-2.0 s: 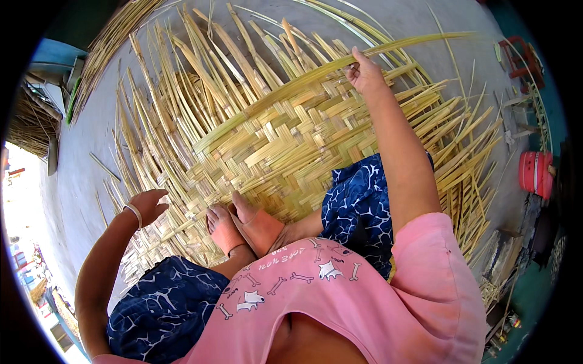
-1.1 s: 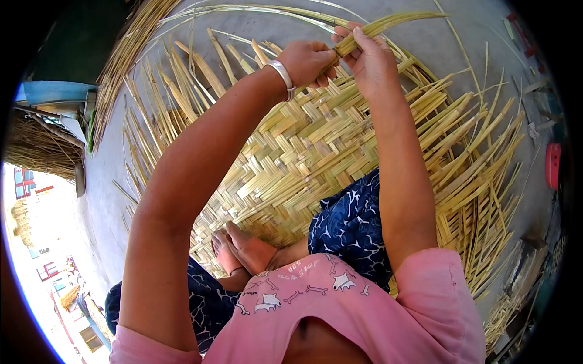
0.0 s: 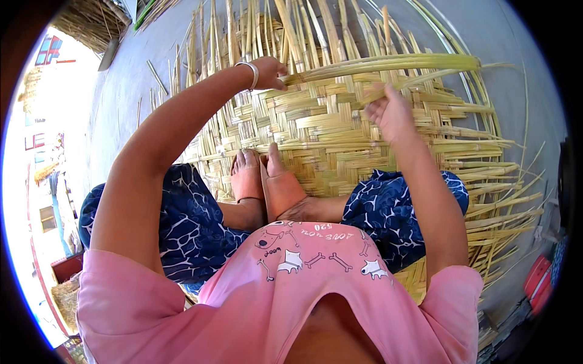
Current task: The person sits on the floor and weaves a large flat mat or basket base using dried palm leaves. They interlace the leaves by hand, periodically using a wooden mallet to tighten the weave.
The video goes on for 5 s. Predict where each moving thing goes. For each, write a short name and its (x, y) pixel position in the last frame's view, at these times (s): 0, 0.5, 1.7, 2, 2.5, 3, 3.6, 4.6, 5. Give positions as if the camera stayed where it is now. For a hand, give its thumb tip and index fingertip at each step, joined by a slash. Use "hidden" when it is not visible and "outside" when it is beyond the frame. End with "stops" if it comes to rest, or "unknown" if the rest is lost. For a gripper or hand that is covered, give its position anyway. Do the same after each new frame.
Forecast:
wide yellow-green leaf strip: (364, 66) hidden (303, 22) (327, 59) (334, 74) (351, 66) stops
long tapered green leaf strip: (378, 93) (335, 108) stops
long pale split reed strip: hidden (289, 38) (269, 23) (265, 33) (265, 33) (265, 33) (265, 8) (274, 26) (286, 37)
left hand: (286, 89)/(283, 73) (275, 63)/(265, 64) (293, 72)/(293, 69) (293, 74)/(295, 69) (296, 62)/(296, 62) (290, 67)/(290, 67) (293, 68)/(292, 66) (290, 61)/(290, 64) (291, 70)/(289, 71)
right hand: (386, 85)/(373, 87) (307, 58)/(310, 57) (289, 32)/(292, 33) (333, 55)/(334, 49) (344, 73)/(343, 67) (305, 62)/(312, 55) (282, 38)/(288, 33) (283, 32)/(282, 31) (288, 38)/(292, 35)

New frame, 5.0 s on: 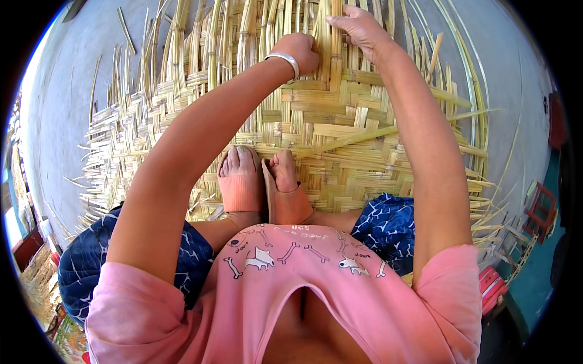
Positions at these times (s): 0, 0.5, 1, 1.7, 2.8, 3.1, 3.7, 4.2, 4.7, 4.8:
wide yellow-green leaf strip: (361, 77) (369, 85) (363, 77) (381, 87) (396, 53) (385, 41) (374, 18) outside outside (413, 9)
long pale split reed strip: (328, 18) (332, 33) hidden hidden hidden hidden (386, 17) outside outside outside
left hand: (314, 55)/(308, 55) (313, 52)/(307, 48) (285, 90)/(284, 66) (336, 85)/(339, 69) (359, 68)/(343, 68) (353, 62)/(340, 60) (346, 57)/(334, 56) (344, 59)/(332, 56) (341, 59)/(330, 57) (346, 66)/(336, 61)
right hand: (326, 19)/(328, 15) (349, 66)/(354, 55) (344, 71)/(351, 67) (399, 99)/(402, 97) (388, 73)/(386, 65) (381, 65)/(376, 63) (364, 53)/(365, 48) (357, 58)/(361, 50) (358, 54)/(357, 49) (358, 54)/(356, 49)

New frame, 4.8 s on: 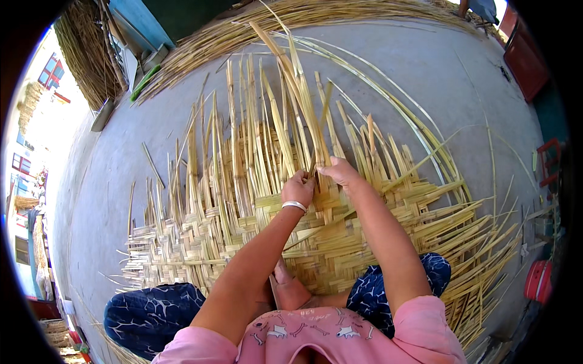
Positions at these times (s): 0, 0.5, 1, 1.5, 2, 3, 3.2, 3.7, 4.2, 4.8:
wide yellow-green leaf strip: (322, 123) (351, 172) (348, 182) (345, 182) (369, 177) stops
long pale split reed strip: (304, 100) (317, 143) (317, 143) (313, 121) (322, 69) (459, 138) (477, 143) (500, 186) (503, 181) (500, 176)
left hand: (313, 181)/(306, 180) (317, 185)/(313, 183) (313, 170)/(306, 162) (320, 156)/(317, 158) (314, 69)/(316, 73) (394, 142)/(392, 153) (391, 145)/(387, 154) (390, 146)/(390, 155) (389, 148)/(384, 151) (393, 172)/(391, 169)
right hand: (316, 169)/(316, 164) (349, 167)/(349, 160) (357, 178)/(357, 173) (357, 181)/(355, 174) (359, 183)/(356, 175) (412, 128)/(405, 129) (411, 137)/(403, 141) (420, 148)/(407, 145) (421, 152)/(408, 150) (419, 147)/(409, 143)

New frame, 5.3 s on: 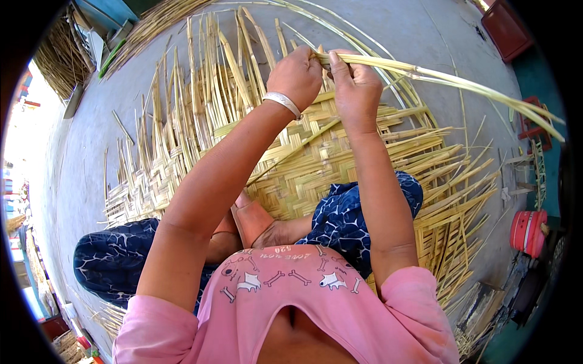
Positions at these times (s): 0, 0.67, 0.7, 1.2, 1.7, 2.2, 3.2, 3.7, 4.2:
long pale split reed strip: (428, 75) (422, 59) (423, 59) (413, 53) (426, 51) (323, 81) (299, 80) (291, 84) (317, 95)
left hand: (317, 58)/(311, 62) (309, 47)/(304, 54) (308, 47)/(304, 53) (314, 43)/(315, 53) (304, 26)/(304, 35) (281, 114)/(265, 93) (308, 126)/(303, 123) (303, 129)/(301, 123) (297, 119)/(293, 118)
right hand: (333, 55)/(333, 55) (335, 43)/(329, 51) (335, 42)/(329, 50) (351, 33)/(343, 37) (363, 32)/(351, 35) (314, 111)/(324, 110) (316, 130)/(322, 129) (312, 131)/(318, 128) (310, 123)/(322, 128)

